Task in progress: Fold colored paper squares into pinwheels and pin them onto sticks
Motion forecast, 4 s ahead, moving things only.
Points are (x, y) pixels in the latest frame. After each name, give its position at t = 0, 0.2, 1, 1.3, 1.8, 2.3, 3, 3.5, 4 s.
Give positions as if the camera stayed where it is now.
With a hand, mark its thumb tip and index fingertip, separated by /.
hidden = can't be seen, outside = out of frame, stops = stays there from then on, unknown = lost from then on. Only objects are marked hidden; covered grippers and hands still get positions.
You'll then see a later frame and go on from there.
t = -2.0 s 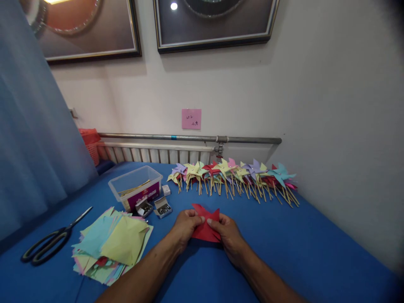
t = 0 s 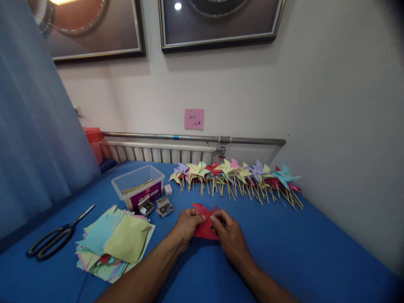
right hand: (211, 216)/(211, 222) (210, 215)/(211, 222) (210, 216)/(211, 224) (212, 216)/(211, 222) (211, 217)/(213, 224) (213, 218)/(214, 224) (212, 216)/(214, 205) (210, 218)/(211, 213) (210, 222)/(211, 214)

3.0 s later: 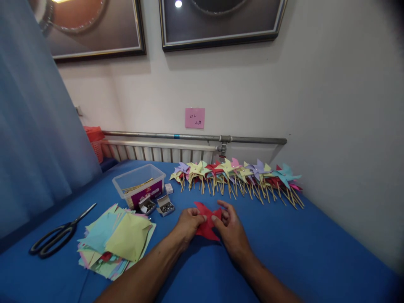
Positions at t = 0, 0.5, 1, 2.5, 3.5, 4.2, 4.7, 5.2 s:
right hand: (213, 215)/(215, 204) (211, 217)/(212, 212) (211, 221)/(212, 213) (211, 217)/(212, 226) (209, 218)/(214, 228) (209, 217)/(206, 215) stops

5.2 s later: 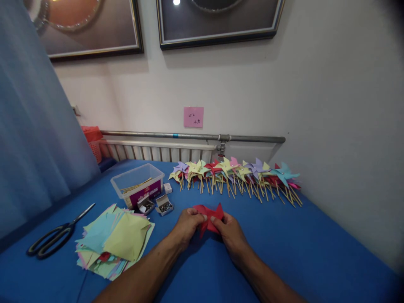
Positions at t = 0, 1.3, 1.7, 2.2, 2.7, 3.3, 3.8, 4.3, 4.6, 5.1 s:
left hand: (207, 218)/(202, 223) (208, 220)/(208, 221) (208, 220)/(205, 222) (176, 197)/(175, 203) (167, 204)/(167, 205) (162, 206)/(162, 207) (164, 206)/(165, 207) (164, 207)/(166, 209) (167, 209)/(167, 210) (165, 206)/(166, 208)

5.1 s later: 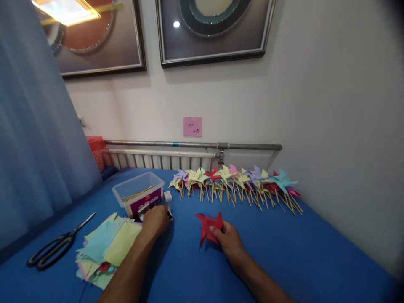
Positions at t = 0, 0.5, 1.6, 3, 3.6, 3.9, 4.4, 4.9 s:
left hand: (165, 215)/(166, 217) (166, 218)/(168, 219) (162, 217)/(162, 219) (186, 232)/(187, 233) (189, 233)/(193, 235) (187, 234)/(193, 235) (190, 230)/(192, 234) (189, 229)/(190, 232)

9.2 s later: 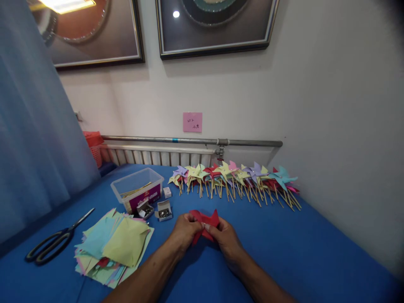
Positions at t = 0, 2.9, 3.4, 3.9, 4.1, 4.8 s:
red paper pinwheel: (205, 224) (208, 223) (208, 223) (215, 220) (210, 221) (209, 221)

